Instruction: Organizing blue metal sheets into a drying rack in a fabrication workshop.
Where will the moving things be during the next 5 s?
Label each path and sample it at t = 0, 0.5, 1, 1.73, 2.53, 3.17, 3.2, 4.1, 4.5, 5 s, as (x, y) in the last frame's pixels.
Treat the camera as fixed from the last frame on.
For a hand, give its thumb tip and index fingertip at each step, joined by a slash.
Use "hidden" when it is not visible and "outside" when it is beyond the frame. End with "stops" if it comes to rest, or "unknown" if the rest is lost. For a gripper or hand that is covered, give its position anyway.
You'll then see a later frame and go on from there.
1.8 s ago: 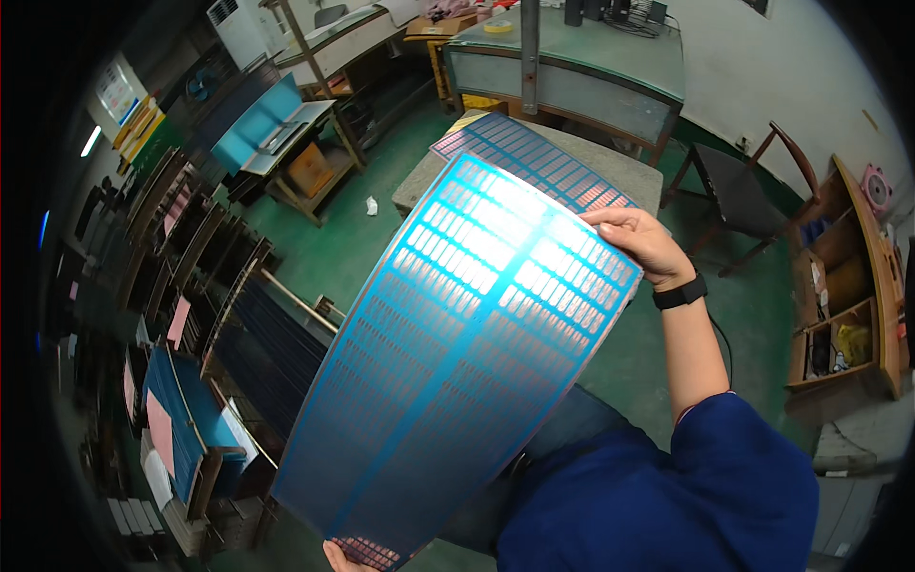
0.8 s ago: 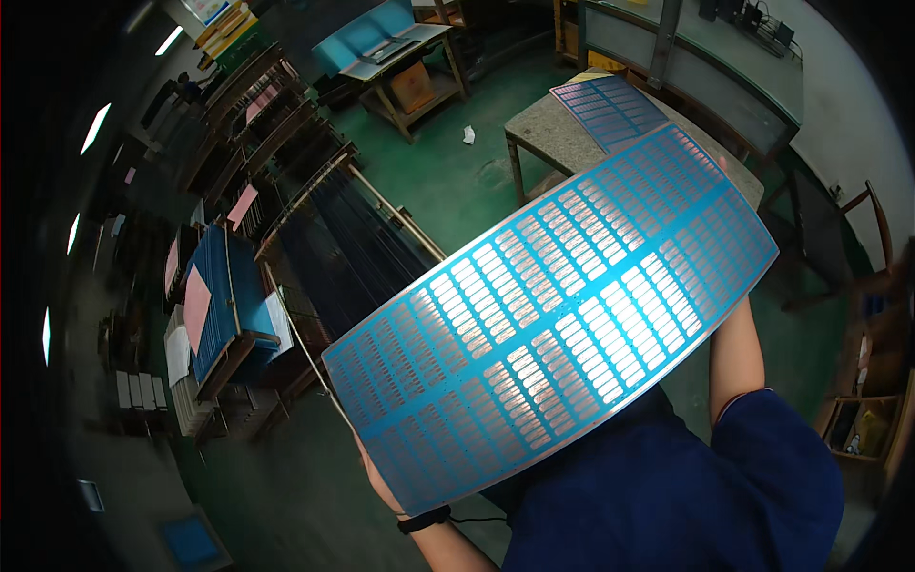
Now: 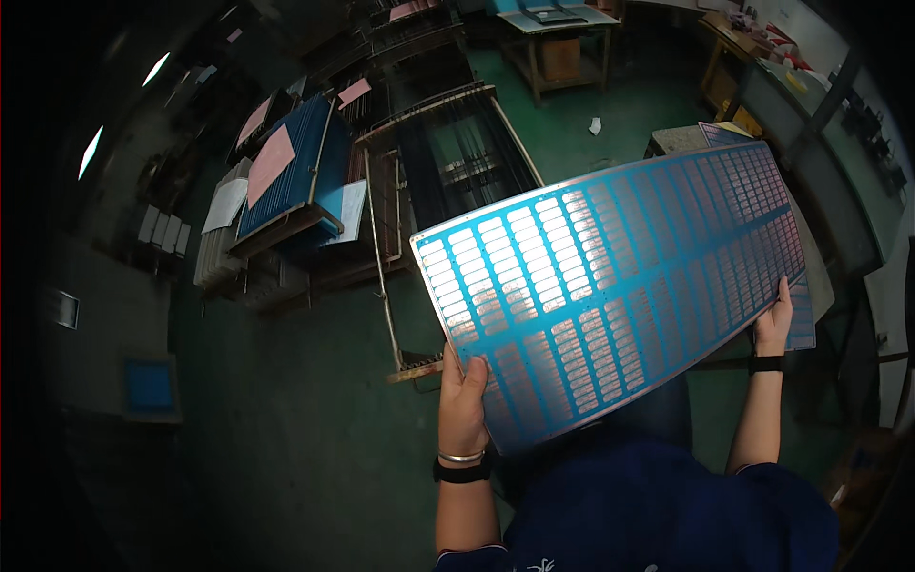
blue metal sheet with copper pattern: (629, 283) (608, 280) (587, 244) (468, 141) (465, 187) (480, 213) (471, 214) hidden hidden hidden
blue metal sheet with copper pattern: hidden hidden hidden hidden hidden hidden hidden (453, 94) (513, 139) (588, 239)
left hand: (476, 356)/(469, 324) (411, 382)/(400, 355) (375, 400)/(400, 384) (464, 280)/(455, 267) (473, 289)/(468, 266) (475, 286)/(466, 262) (474, 286)/(464, 262) (398, 311)/(409, 280) (400, 351)/(407, 325) (363, 388)/(371, 372)
right hand: (782, 277)/(770, 263) (761, 275)/(747, 254) (709, 285)/(684, 243) (514, 160)/(514, 133) (476, 175)/(482, 174) (479, 223)/(475, 203) (472, 227)/(466, 203) (579, 74)/(564, 94) (659, 149)/(636, 134) (779, 184)/(757, 175)

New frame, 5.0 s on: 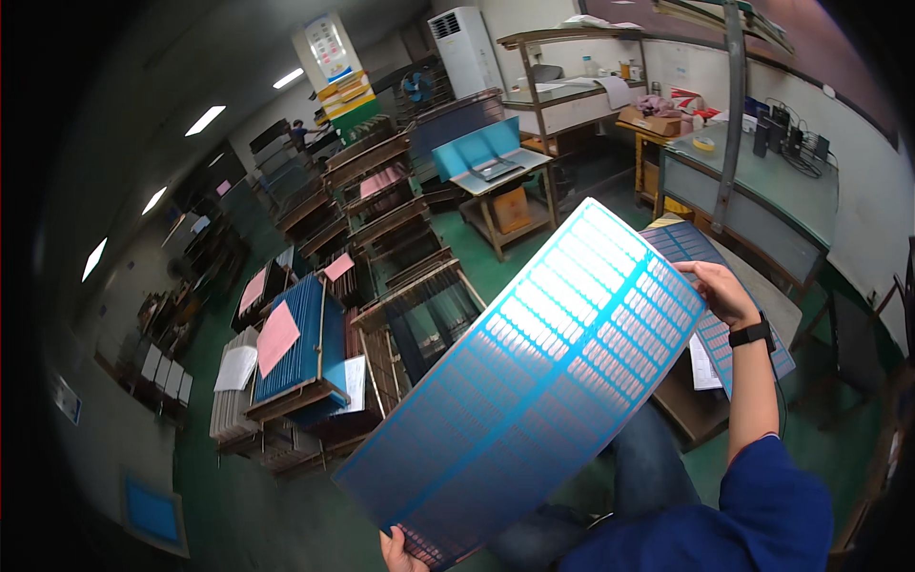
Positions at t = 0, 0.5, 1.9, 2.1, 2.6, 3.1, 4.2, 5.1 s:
blue metal sheet with copper pattern: (543, 383) (577, 395) (595, 379) (595, 354) (494, 300) (444, 365) (453, 383) hidden
left hand: (390, 527)/(395, 515) (374, 521)/(365, 506) (419, 533)/(432, 522) (448, 513)/(464, 501) (506, 471)/(528, 474) (464, 446)/(439, 432) (472, 446)/(451, 432) (457, 445)/(448, 432)
right hand: (693, 267)/(675, 268) (712, 265)/(696, 253) (681, 310)/(656, 299) (663, 356)/(635, 351) (569, 361)/(557, 338) (472, 381)/(462, 355) (460, 417)/(451, 384) (457, 406)/(467, 406)

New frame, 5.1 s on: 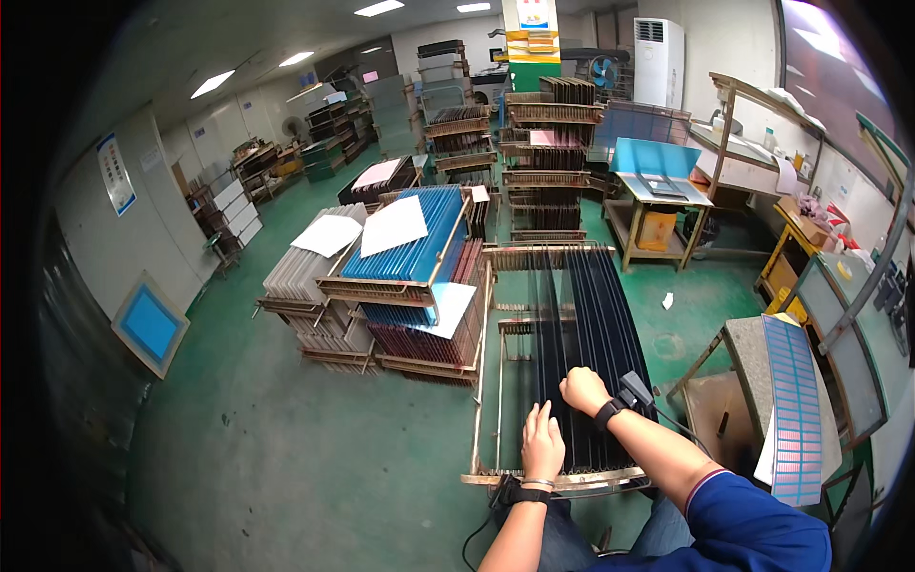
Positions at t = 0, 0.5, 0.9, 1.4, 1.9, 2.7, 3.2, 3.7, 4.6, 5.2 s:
blue metal sheet with copper pattern: (560, 357) (562, 357) (562, 356) (647, 295) (682, 310) (697, 422) (711, 450) (704, 462) (706, 411) (701, 418)
left hand: (552, 419)/(548, 403) (561, 423)/(552, 405) (554, 424)/(552, 406) (559, 423)/(552, 405) (543, 461)/(546, 438) (431, 499)/(439, 494) (454, 478)/(455, 456) (493, 506)/(508, 492) (444, 499)/(457, 486) (450, 501)/(472, 490)
right hand: (565, 382)/(572, 387) (566, 386)/(570, 390) (565, 376)/(571, 384) (728, 280)/(727, 297) (750, 362)/(734, 343) (827, 388)/(816, 372) (822, 386)/(819, 368) (813, 401)/(805, 384) (819, 411)/(813, 391) (816, 408)/(808, 394)

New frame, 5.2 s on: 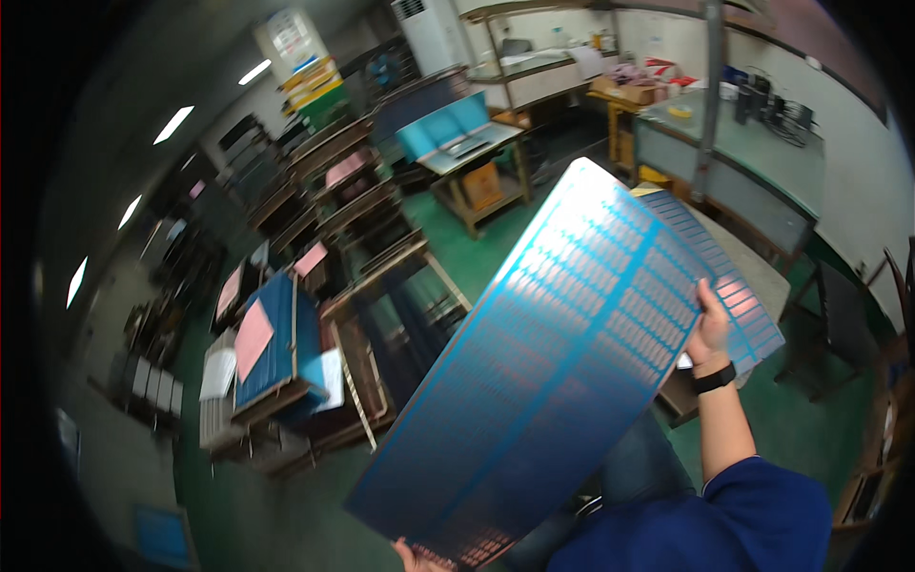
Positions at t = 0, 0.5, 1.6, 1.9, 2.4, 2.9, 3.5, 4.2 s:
blue metal sheet with copper pattern: (550, 375) (540, 382) (409, 357) (409, 358) (422, 381) hidden hidden hidden
blue metal sheet with copper pattern: hidden hidden hidden hidden hidden (414, 384) (378, 338) (454, 356)
left hand: (393, 543)/(406, 526) (428, 514)/(433, 508) (442, 438)/(435, 423) (441, 438)/(435, 424) (439, 437)/(422, 419) (438, 433)/(430, 416) (401, 505)/(404, 465) (415, 533)/(417, 520)
right hand: (704, 282)/(685, 273) (707, 288)/(675, 274) (408, 341)/(409, 333) (408, 337)/(411, 334) (428, 396)/(414, 370) (423, 391)/(434, 389) (478, 337)/(466, 331) (611, 246)/(582, 233)

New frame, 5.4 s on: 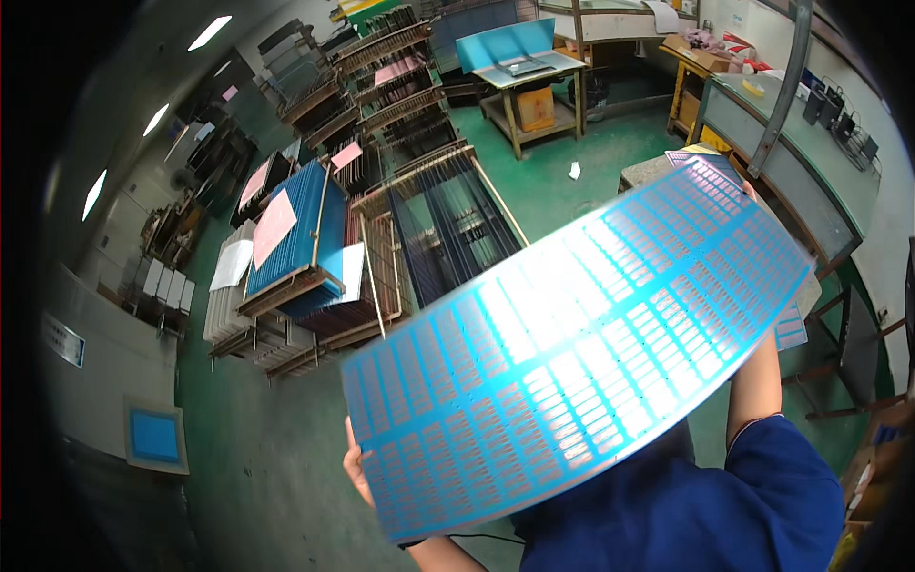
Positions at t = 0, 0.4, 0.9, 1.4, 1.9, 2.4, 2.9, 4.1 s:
blue metal sheet with copper pattern: (586, 336) (597, 339) (607, 317) (584, 280) (546, 299) (542, 249) (434, 223) (433, 262)
left hand: (372, 454)/(355, 440) (399, 458)/(386, 437) (395, 458)/(387, 445) (410, 451)/(397, 434) (461, 429)/(436, 403) (469, 397)/(461, 376) (423, 372)/(418, 362) (445, 349)/(440, 340)
right hand: (761, 212)/(745, 189) (746, 216)/(728, 194) (724, 214)/(703, 192) (687, 251)/(664, 231) (656, 255)/(646, 239) (662, 238)/(634, 218) (493, 233)/(488, 222) (432, 238)/(431, 235)

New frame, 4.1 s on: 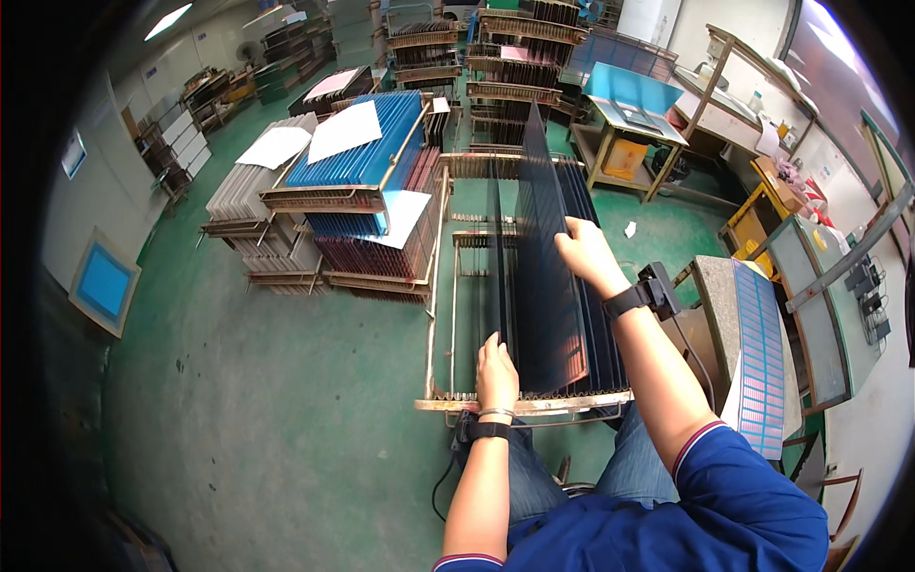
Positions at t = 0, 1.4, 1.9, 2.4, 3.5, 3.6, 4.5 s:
blue metal sheet with copper pattern: (546, 257) (530, 274) (531, 265) (536, 261) (540, 236) (536, 240) (547, 249)
left hand: (501, 345)/(495, 334) (492, 342)/(485, 331) (506, 350)/(498, 338) (440, 309)/(437, 303) (434, 318)/(426, 334) (433, 318)/(425, 334) (437, 326)/(427, 328)
right hand: (561, 235)/(555, 230) (523, 234)/(540, 220) (525, 196)/(533, 172) (531, 208)/(551, 190) (562, 184)/(560, 175) (550, 196)/(548, 184) (559, 202)/(561, 193)

